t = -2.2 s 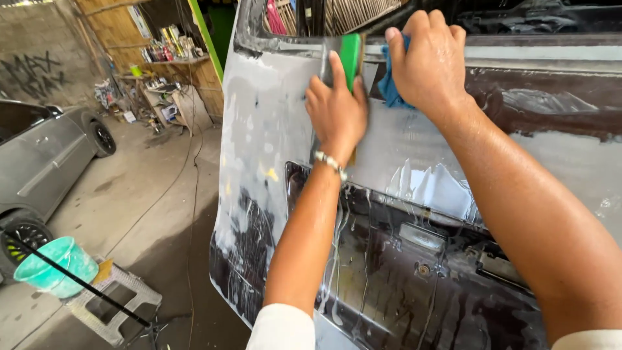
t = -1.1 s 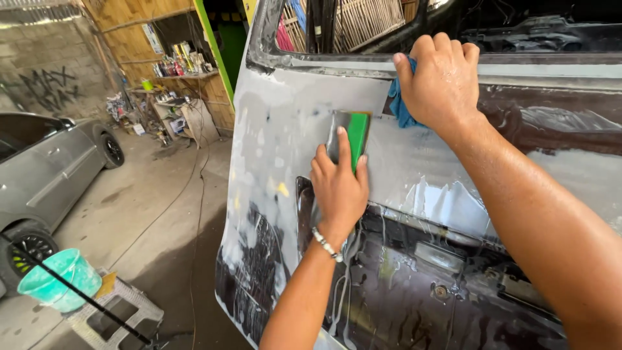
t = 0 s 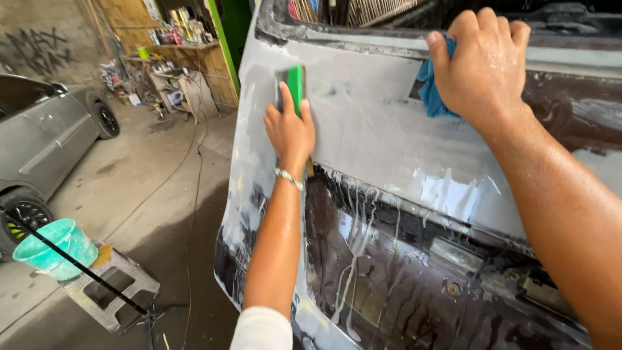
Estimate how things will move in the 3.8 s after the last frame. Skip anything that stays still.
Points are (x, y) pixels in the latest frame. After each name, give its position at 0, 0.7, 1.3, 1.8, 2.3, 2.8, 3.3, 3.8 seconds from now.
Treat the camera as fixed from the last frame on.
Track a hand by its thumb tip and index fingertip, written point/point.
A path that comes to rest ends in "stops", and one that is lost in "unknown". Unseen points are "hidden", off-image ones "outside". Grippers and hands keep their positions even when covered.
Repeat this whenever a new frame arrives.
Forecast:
green sanding block: (293, 107) (291, 137) (274, 129) (266, 129) (266, 166) (258, 177) (267, 189) (269, 201)
blue cloth: (433, 86) (431, 92) (375, 78) (348, 75) (336, 78) (319, 74) (291, 91) (289, 93)
left hand: (308, 109)/(284, 88) (304, 136)/(280, 115) (288, 131)/(263, 111) (284, 132)/(259, 110) (282, 168)/(258, 145) (274, 176)/(252, 152) (282, 188)/(259, 164) (282, 198)/(259, 173)
right hand: (441, 46)/(455, 47) (444, 57)/(457, 56) (364, 58)/(383, 51) (344, 57)/(358, 52) (341, 68)/(349, 64) (324, 68)/(329, 59) (279, 61)/(283, 61) (275, 69)/(278, 67)

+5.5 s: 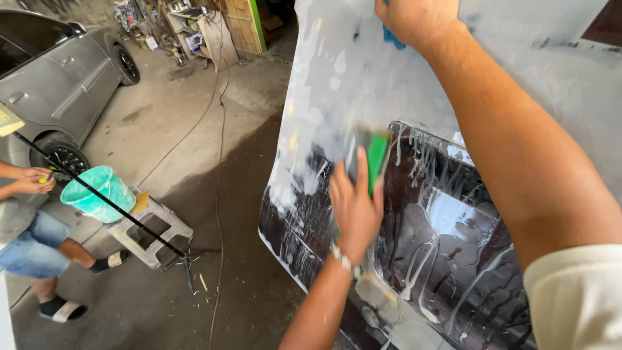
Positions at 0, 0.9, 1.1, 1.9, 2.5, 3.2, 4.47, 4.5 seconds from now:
green sanding block: (364, 175) (336, 155) (339, 174) (324, 154) (324, 102) (318, 133) (300, 125) (304, 139)
blue cloth: (392, 35) (393, 61) (388, 64) (385, 57) (389, 58) (396, 57) (372, 51) (375, 51)
left hand: (378, 187)/(359, 158) (350, 165)/(327, 140) (350, 166)/(327, 139) (341, 155)/(320, 125) (335, 108)/(313, 79) (329, 132)/(307, 106) (310, 124)/(287, 102) (312, 135)/(289, 114)
right hand: (382, 7)/(393, 9) (382, 28)/(391, 22) (376, 27)/(387, 22) (378, 23)/(389, 21) (388, 30)/(392, 25) (399, 29)/(405, 28) (375, 24)/(381, 24) (376, 25)/(383, 25)

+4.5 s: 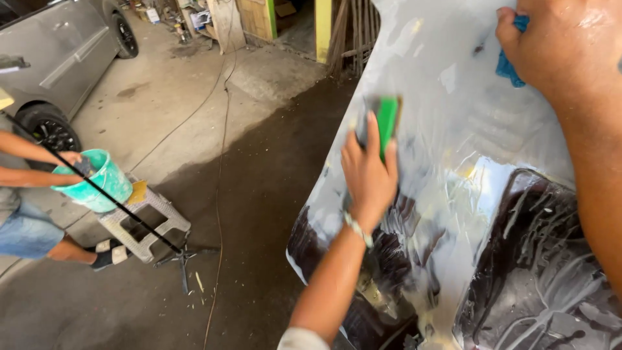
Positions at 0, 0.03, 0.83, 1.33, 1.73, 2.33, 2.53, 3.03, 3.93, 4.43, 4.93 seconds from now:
green sanding block: (380, 139) (384, 157) (371, 182) (358, 226) (341, 234) (343, 246) (330, 229) (357, 253) (363, 249) (379, 256) (371, 263)
blue cloth: (509, 60) (513, 61) (469, 117) (460, 125) (458, 129) (449, 132) (449, 131) (449, 139) (445, 146) (426, 164) (407, 165)
left hand: (392, 139)/(369, 110) (393, 154)/(371, 125) (386, 182)/(359, 156) (370, 218)/(343, 198) (349, 219)/(322, 204) (351, 229)/(322, 210) (344, 215)/(315, 202) (363, 232)/(330, 214) (366, 223)/(334, 207) (384, 233)/(348, 211) (376, 241)/(343, 217)
right hand: (528, 25)/(537, 26) (528, 26)/(537, 27) (457, 80)/(470, 76) (445, 89)/(459, 84) (442, 92)/(456, 87) (432, 97)/(445, 90) (431, 99)/(445, 90) (430, 108)/(441, 96) (423, 117)/(434, 102) (402, 156)/(407, 126) (401, 160)/(394, 132)

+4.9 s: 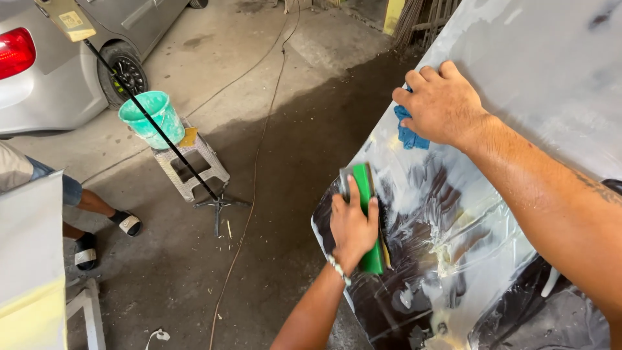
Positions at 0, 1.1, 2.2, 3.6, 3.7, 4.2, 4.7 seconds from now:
green sanding block: (364, 217) (340, 184) (352, 227) (334, 177) (342, 189) (358, 212) (366, 215)
blue cloth: (410, 130) (410, 133) (399, 128) (398, 129) stops
left hand: (373, 198)/(347, 174) (347, 169)/(323, 155) (362, 210)/(335, 186) (344, 152)/(328, 140) (351, 162)/(335, 144) (362, 174)/(345, 153) (370, 175)/(352, 154)
right hand: (405, 124)/(402, 98) (404, 127)/(401, 99) (396, 128)/(393, 101) (393, 130)/(394, 107) (393, 130)/(394, 107) (394, 131)/(393, 104) (396, 132)/(392, 102)

